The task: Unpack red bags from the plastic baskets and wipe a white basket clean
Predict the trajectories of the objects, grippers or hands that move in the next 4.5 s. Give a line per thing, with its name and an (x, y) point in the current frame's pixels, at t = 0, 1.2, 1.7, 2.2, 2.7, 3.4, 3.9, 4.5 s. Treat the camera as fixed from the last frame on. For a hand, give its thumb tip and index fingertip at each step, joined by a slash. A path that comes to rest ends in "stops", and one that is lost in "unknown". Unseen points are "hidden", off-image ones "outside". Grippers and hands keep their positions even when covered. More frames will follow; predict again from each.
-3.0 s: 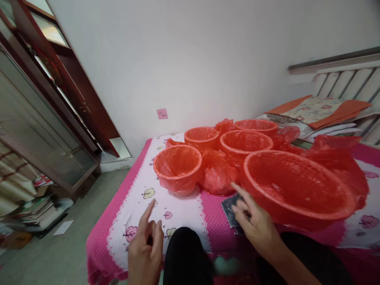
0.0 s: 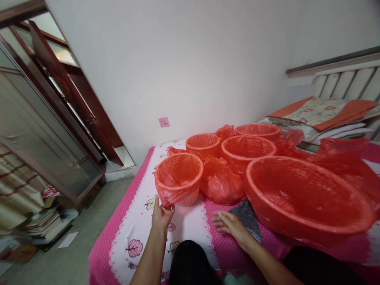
white plastic basket: (180, 180) (172, 194) (171, 196) (172, 198) (178, 204) (186, 213) (190, 216) (190, 220)
red plastic liner bag: (178, 177) (172, 188) (169, 189) (169, 188) (173, 179) (183, 196) (187, 205) (185, 202)
left hand: (159, 195)/(164, 196) (158, 211)/(153, 218) (152, 213)/(150, 211) (144, 205)/(143, 203) (143, 189)/(141, 192) (186, 224)/(186, 215) (177, 213)/(173, 225) (147, 197)/(150, 193)
right hand: (216, 211)/(213, 217) (196, 194)/(194, 199) (196, 197)/(196, 200) unknown

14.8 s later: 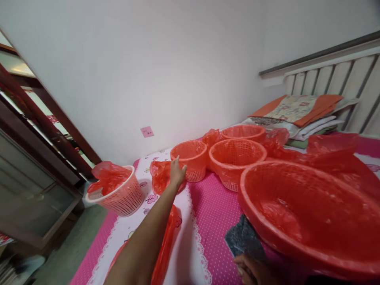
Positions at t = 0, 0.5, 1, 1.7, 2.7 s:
white plastic basket: (191, 161) (186, 161) (172, 181) (197, 246) (202, 267)
red plastic liner bag: (189, 154) (185, 157) (172, 178) (198, 247) (197, 265)
left hand: (185, 165)/(181, 158) (193, 166)/(190, 166) (163, 223)/(165, 221) outside outside

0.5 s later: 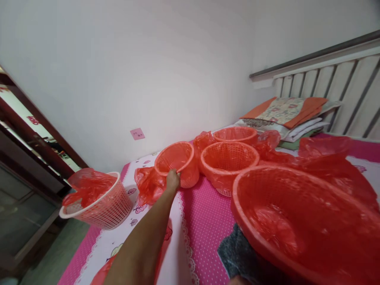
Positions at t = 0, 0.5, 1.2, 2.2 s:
white plastic basket: (178, 165) (159, 191) (187, 268) outside
red plastic liner bag: (176, 162) (158, 189) (187, 270) outside
left hand: (184, 172)/(181, 171) (142, 249)/(146, 246) outside outside

